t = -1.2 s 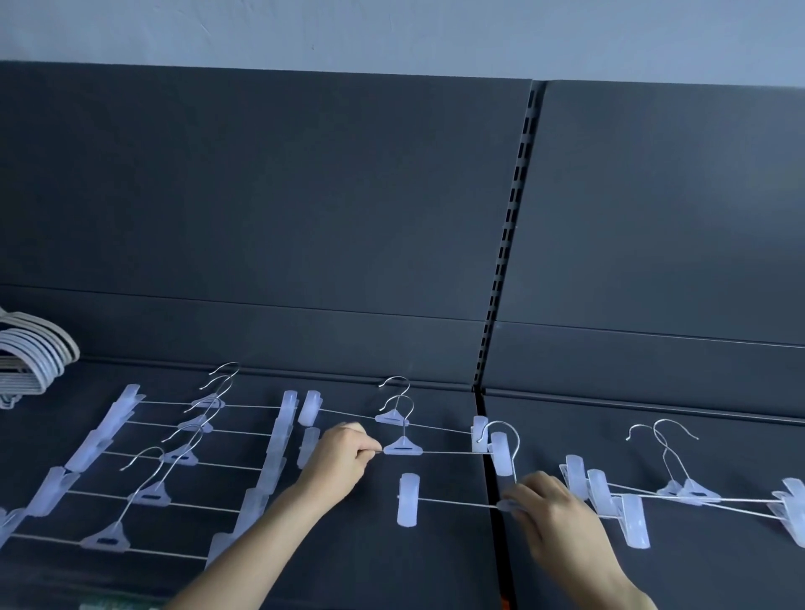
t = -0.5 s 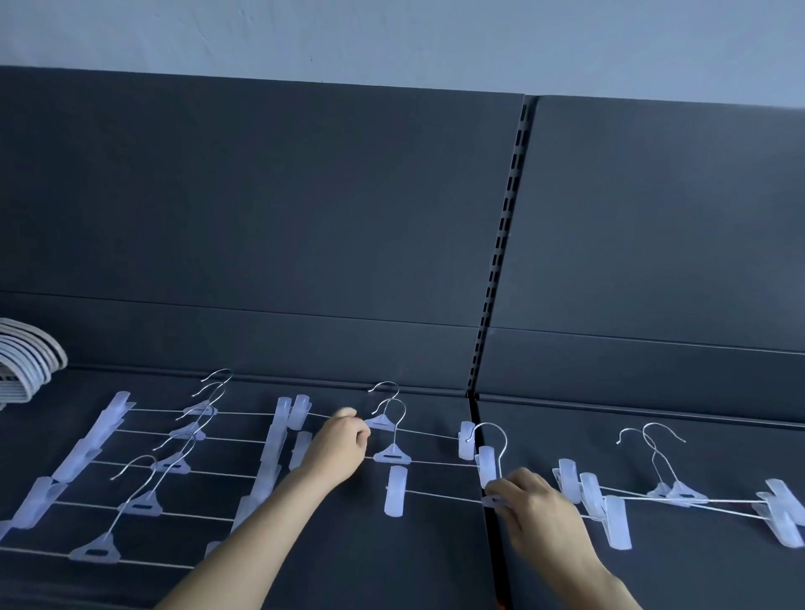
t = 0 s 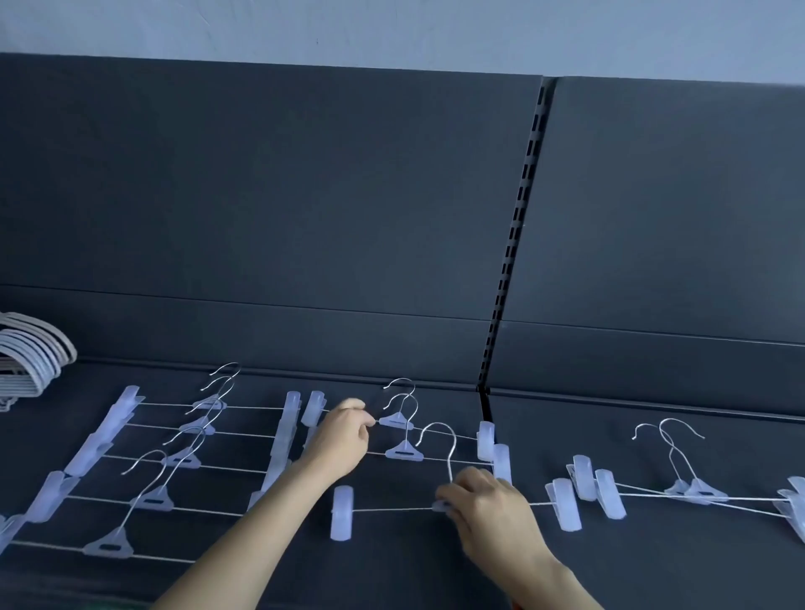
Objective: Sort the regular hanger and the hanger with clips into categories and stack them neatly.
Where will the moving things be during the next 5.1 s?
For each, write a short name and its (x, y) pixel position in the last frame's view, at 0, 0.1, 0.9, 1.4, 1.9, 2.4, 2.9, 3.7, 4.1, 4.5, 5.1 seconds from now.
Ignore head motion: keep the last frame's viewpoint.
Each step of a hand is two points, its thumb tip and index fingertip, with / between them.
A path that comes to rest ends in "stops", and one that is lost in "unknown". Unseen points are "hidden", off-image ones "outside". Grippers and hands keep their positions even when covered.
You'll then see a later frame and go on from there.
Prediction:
translucent clip hanger: (396, 421) (395, 421) (392, 419) (414, 419) stops
translucent clip hanger: (450, 506) (428, 517) (398, 503) (398, 503) (398, 503) (398, 503) (398, 503) (417, 500) (414, 485) stops
left hand: (355, 418)/(369, 416) (344, 413)/(359, 412) (400, 450)/(401, 453) (382, 439)/(388, 440) (386, 432)/(393, 429) (393, 439)/(400, 443) (385, 455)/(384, 459) (411, 495)/(408, 496) (406, 485)/(409, 470) (538, 456)/(540, 446) (659, 479)/(651, 489)
right hand: (442, 520)/(440, 517) (421, 540)/(422, 527) (498, 432)/(497, 440) (517, 413)/(507, 418) (520, 423)/(516, 430) (527, 427)/(515, 432) (495, 446)/(499, 466) (505, 508)/(504, 481) (499, 490)/(512, 457) (675, 514)/(667, 491) outside/(804, 531)

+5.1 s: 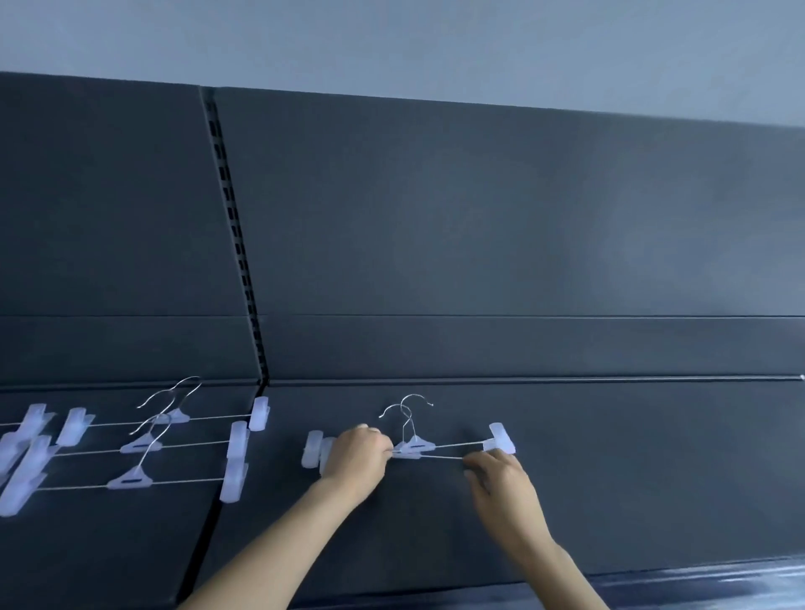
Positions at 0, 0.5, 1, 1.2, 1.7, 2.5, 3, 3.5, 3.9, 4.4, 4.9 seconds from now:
translucent clip hanger: (419, 445) (425, 421) (445, 411) (442, 475) (455, 516) (388, 516) (273, 521) (223, 537) (140, 560) (142, 551) (126, 553)
translucent clip hanger: (404, 450) (403, 454) (397, 454) (397, 454) (396, 453) (259, 465) (81, 519) stops
left hand: (380, 443)/(380, 452) (391, 426)/(394, 435) (316, 423)/(326, 432) (279, 427)/(285, 441) (364, 453)/(356, 461) (245, 466)/(245, 474) (90, 520)/(106, 509) (68, 511)/(97, 493) (4, 560)/(34, 533) outside/(23, 555) outside/(3, 564)
right hand: (474, 467)/(465, 468) (436, 430)/(430, 446) (451, 413)/(443, 394) (445, 470)/(435, 479) (449, 520)/(429, 496) (372, 534)/(357, 500) (239, 542)/(221, 517) (178, 555)/(164, 529) (92, 569)/(88, 548) (92, 562)/(87, 545) (97, 564)/(83, 544)

